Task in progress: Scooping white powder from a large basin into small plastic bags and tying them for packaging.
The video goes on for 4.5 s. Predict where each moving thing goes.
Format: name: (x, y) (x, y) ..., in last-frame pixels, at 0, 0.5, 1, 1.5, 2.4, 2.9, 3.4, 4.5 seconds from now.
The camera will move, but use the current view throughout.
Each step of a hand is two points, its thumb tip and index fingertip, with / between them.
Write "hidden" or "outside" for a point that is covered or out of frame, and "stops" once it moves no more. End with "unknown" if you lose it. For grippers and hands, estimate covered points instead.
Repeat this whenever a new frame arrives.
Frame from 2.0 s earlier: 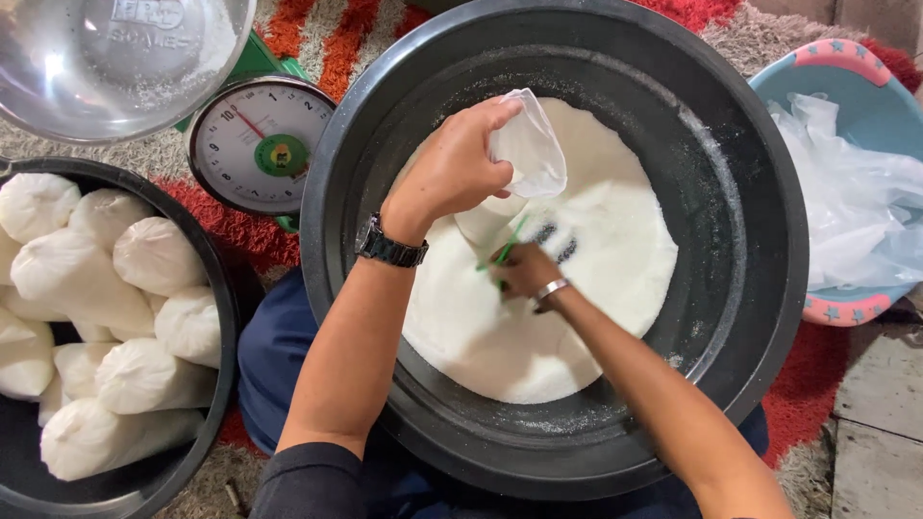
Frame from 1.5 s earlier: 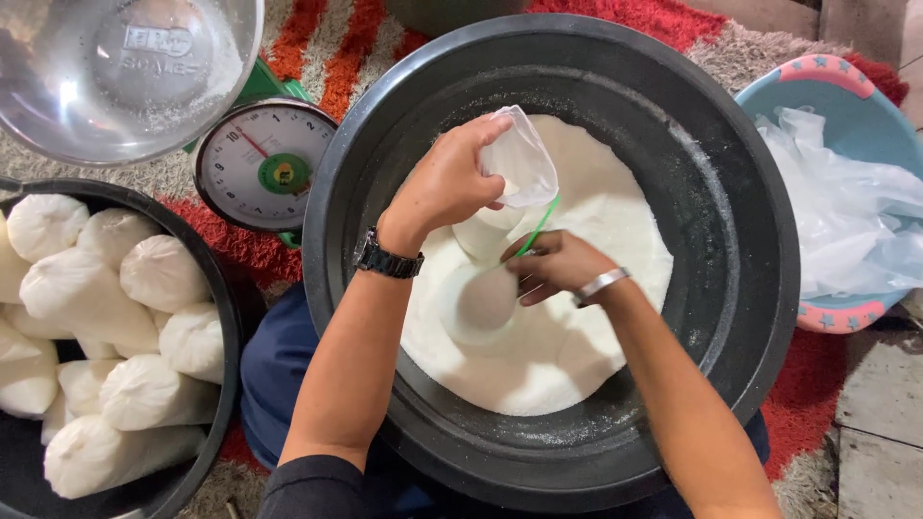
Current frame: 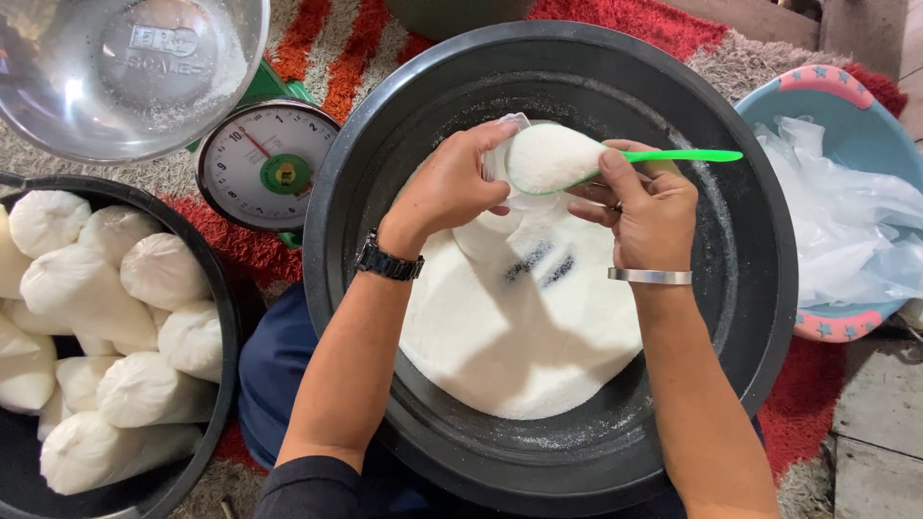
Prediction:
right hand: (616, 156)/(617, 149) (600, 157)/(605, 149) stops

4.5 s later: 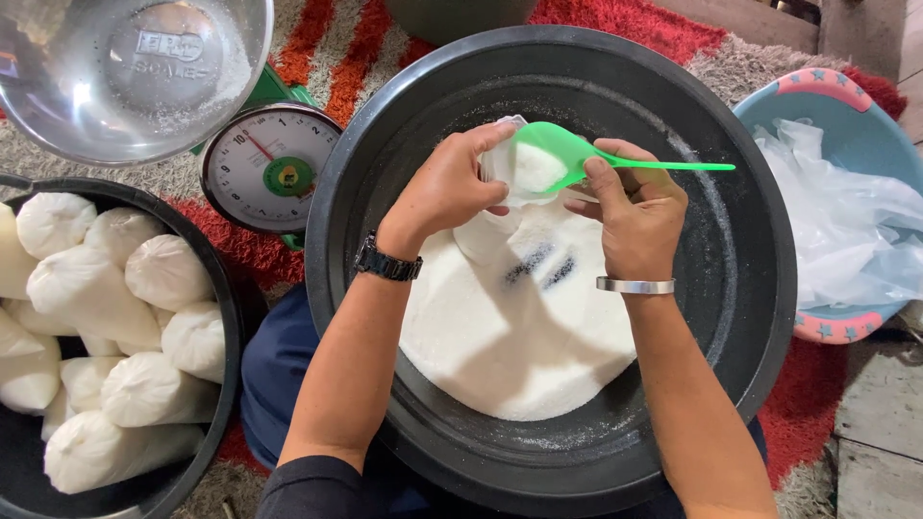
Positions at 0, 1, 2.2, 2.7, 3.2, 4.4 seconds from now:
green plastic scoop: (578, 159) (571, 166) (500, 271) (491, 296) (602, 216) (573, 165)
small clear plastic bag with powder: (508, 200) (506, 196) (510, 184) (506, 181) (505, 183) (496, 201)
right hand: (595, 161)/(603, 147) (584, 169)/(593, 150) (492, 291)/(493, 284) (494, 282)/(492, 280) (622, 199)/(614, 187) (593, 164)/(598, 153)

